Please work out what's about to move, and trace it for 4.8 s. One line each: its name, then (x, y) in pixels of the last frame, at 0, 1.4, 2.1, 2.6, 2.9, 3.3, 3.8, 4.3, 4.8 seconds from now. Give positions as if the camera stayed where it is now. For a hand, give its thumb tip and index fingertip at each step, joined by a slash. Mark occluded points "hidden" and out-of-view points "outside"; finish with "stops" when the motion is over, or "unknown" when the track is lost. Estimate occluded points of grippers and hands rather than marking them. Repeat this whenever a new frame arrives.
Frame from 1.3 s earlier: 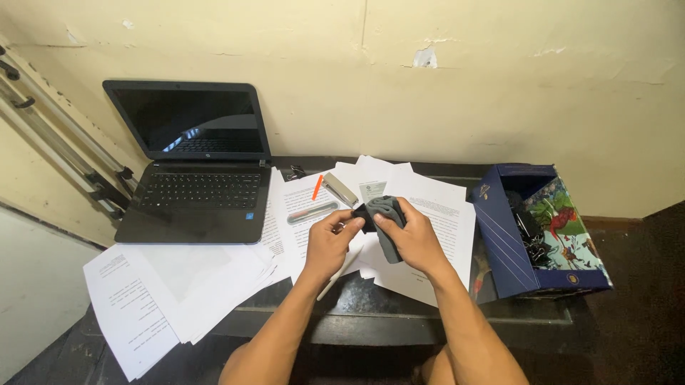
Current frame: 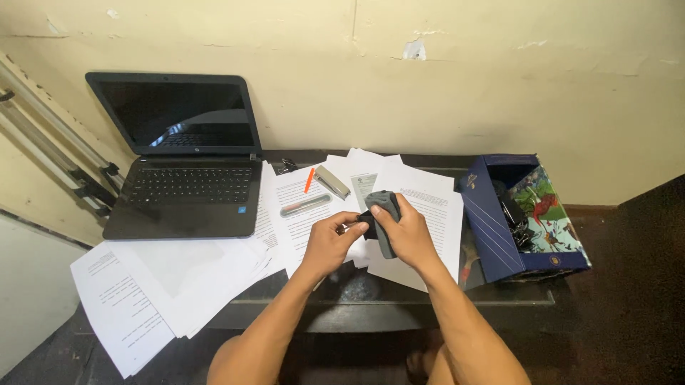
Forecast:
black binder clip: (366, 222) (354, 230) (331, 237) (323, 243) (328, 249) (338, 255) (337, 246) (342, 251) (326, 245)
folded gray cloth: (384, 216) (383, 240) (352, 229) (344, 238) (349, 236) (357, 238) (358, 242) (362, 244) (352, 255)
left hand: (365, 224)/(364, 219) (352, 235)/(351, 227) (324, 239)/(328, 232) (314, 245)/(320, 242) (323, 252)/(325, 245) (328, 258)/(333, 240) (334, 251)/(337, 254) (338, 260)/(339, 262) (320, 249)/(323, 251)
right hand: (373, 209)/(378, 207) (371, 243)/(374, 226) (337, 222)/(341, 220) (327, 229)/(330, 230) (332, 228)/(337, 225) (342, 238)/(348, 227) (348, 237)/(352, 233) (350, 233)/(355, 240) (339, 250)/(348, 253)

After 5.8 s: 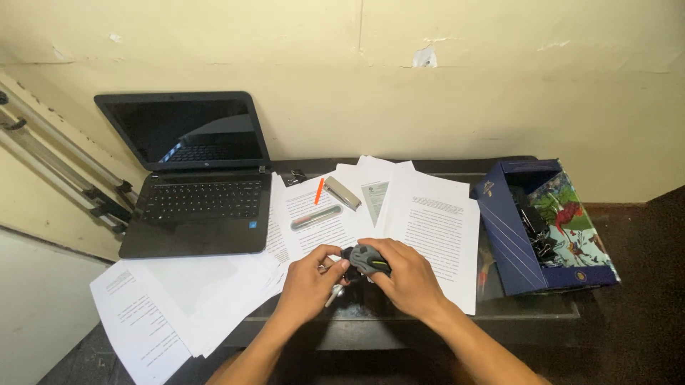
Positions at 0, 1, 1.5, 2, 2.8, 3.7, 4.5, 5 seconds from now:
left hand: (345, 264)/(345, 259) (353, 260)/(358, 258) (352, 258)/(355, 260) (352, 261)/(355, 263) (344, 257)/(345, 260) (353, 264)/(354, 267) (350, 262)/(352, 266) (354, 266)/(357, 270)
right hand: (372, 270)/(362, 243) (372, 260)/(366, 244) (382, 262)/(364, 247) (381, 266)/(364, 248) (360, 273)/(355, 261) (385, 269)/(364, 250) stops

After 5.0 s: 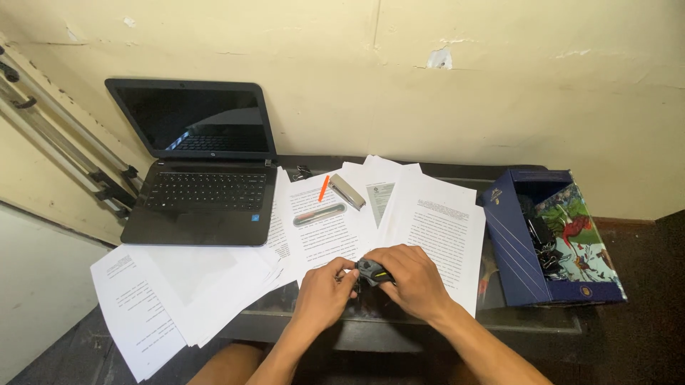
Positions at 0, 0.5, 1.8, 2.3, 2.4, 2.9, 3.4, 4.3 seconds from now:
black binder clip: (356, 274) (360, 274) (352, 258) (363, 276) (362, 276) (351, 260) (361, 274) (357, 269)
folded gray cloth: (374, 272) (377, 265) (368, 282) (380, 268) (378, 268) (365, 284) (378, 267) (374, 272)
left hand: (355, 271)/(358, 275) (358, 274)/(361, 277) (347, 261)/(349, 261) (360, 274)/(363, 275) (359, 274)/(362, 275) (345, 262)/(348, 265) (358, 273)/(361, 275) (355, 267)/(357, 269)
right hand: (378, 276)/(367, 259) (379, 269)/(370, 255) (374, 284)/(363, 266) (384, 272)/(373, 256) (380, 272)/(371, 257) (370, 286)/(358, 270) (381, 273)/(371, 256) (384, 277)/(368, 257)

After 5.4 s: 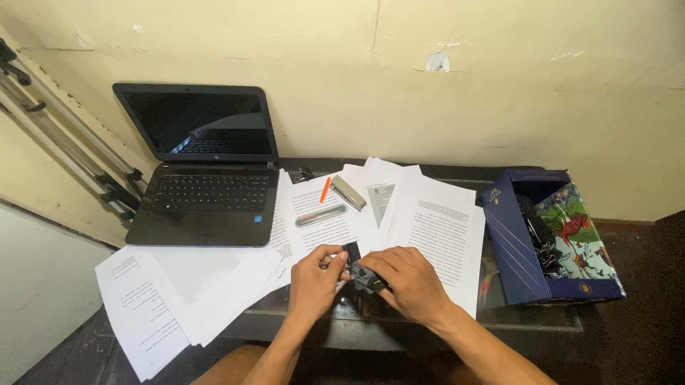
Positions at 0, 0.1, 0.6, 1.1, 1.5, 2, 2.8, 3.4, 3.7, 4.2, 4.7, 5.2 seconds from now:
black binder clip: (351, 255) (348, 253) (355, 253) (365, 264) (360, 255) (368, 267) (351, 249) (370, 266) (368, 263) (361, 254) (362, 260) (351, 250)
folded gray cloth: (367, 278) (367, 278) (375, 271) (385, 267) (379, 271) (386, 265) (380, 268) (389, 266) (387, 265) (383, 269) (382, 267) (376, 276)
left hand: (346, 254)/(347, 257) (342, 252)/(345, 254) (349, 256)/(350, 255) (363, 267)/(365, 266) (356, 262)/(355, 259) (366, 270)/(367, 267) (342, 251)/(341, 247) (367, 272)/(370, 271) (366, 270)/(368, 267) (357, 263)/(357, 262) (362, 268)/(361, 265) (343, 254)/(343, 249)
right hand: (369, 281)/(361, 263) (369, 280)/(361, 264) (377, 279)/(371, 256) (376, 267)/(381, 248) (380, 280)/(374, 255) (377, 266)/(381, 248) (376, 275)/(375, 251) (377, 266)/(382, 247) (376, 264)/(383, 247) (372, 272)/(376, 255) (371, 270)/(380, 252) (378, 282)/(371, 259)

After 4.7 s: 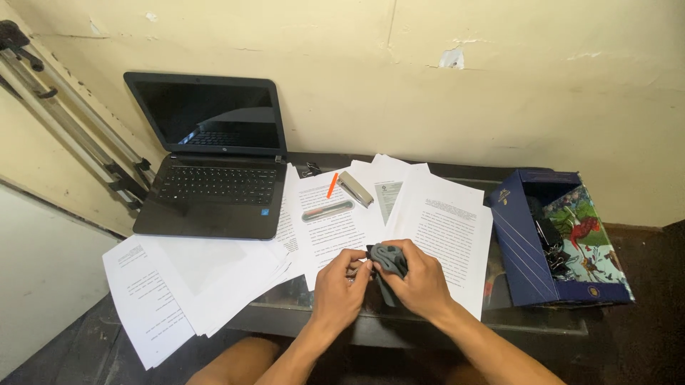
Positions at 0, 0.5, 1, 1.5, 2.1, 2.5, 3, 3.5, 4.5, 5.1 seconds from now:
black binder clip: (369, 256) (359, 246) (365, 246) (371, 254) (368, 252) (376, 259) (377, 260) (374, 259) (370, 251) (376, 255)
folded gray cloth: (389, 263) (383, 272) (399, 258) (396, 261) (404, 252) (397, 256) (394, 254) (389, 254) (389, 259) (396, 257)
left hand: (369, 263)/(368, 261) (351, 249)/(350, 244) (355, 254)/(357, 247) (367, 262)/(366, 257) (362, 256)/(361, 250) (370, 264)/(368, 256) (370, 266)/(369, 260) (368, 264)/(365, 259) (363, 259)/(363, 253) (368, 262)/(368, 256)
right hand: (378, 266)/(387, 248) (384, 279)/(378, 255) (388, 259)/(391, 236) (383, 265)/(386, 245) (393, 257)/(394, 236) (388, 259)/(387, 238) (391, 260)/(385, 237) (395, 265)/(383, 235) (386, 263)/(379, 243) (394, 267)/(387, 242)

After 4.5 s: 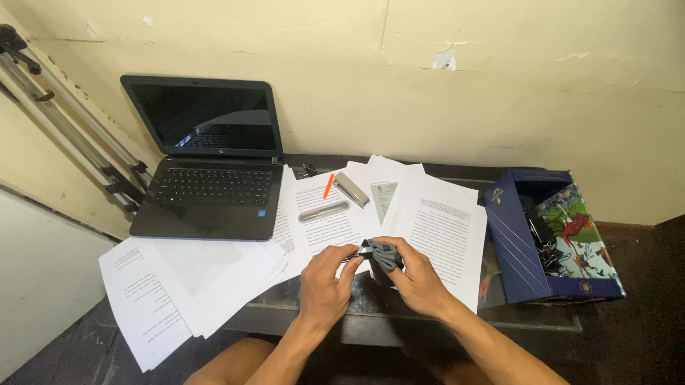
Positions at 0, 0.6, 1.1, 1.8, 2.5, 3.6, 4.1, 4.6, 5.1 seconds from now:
right hand: (381, 262)/(374, 242) (390, 266)/(382, 241) (390, 268)/(378, 247) stops

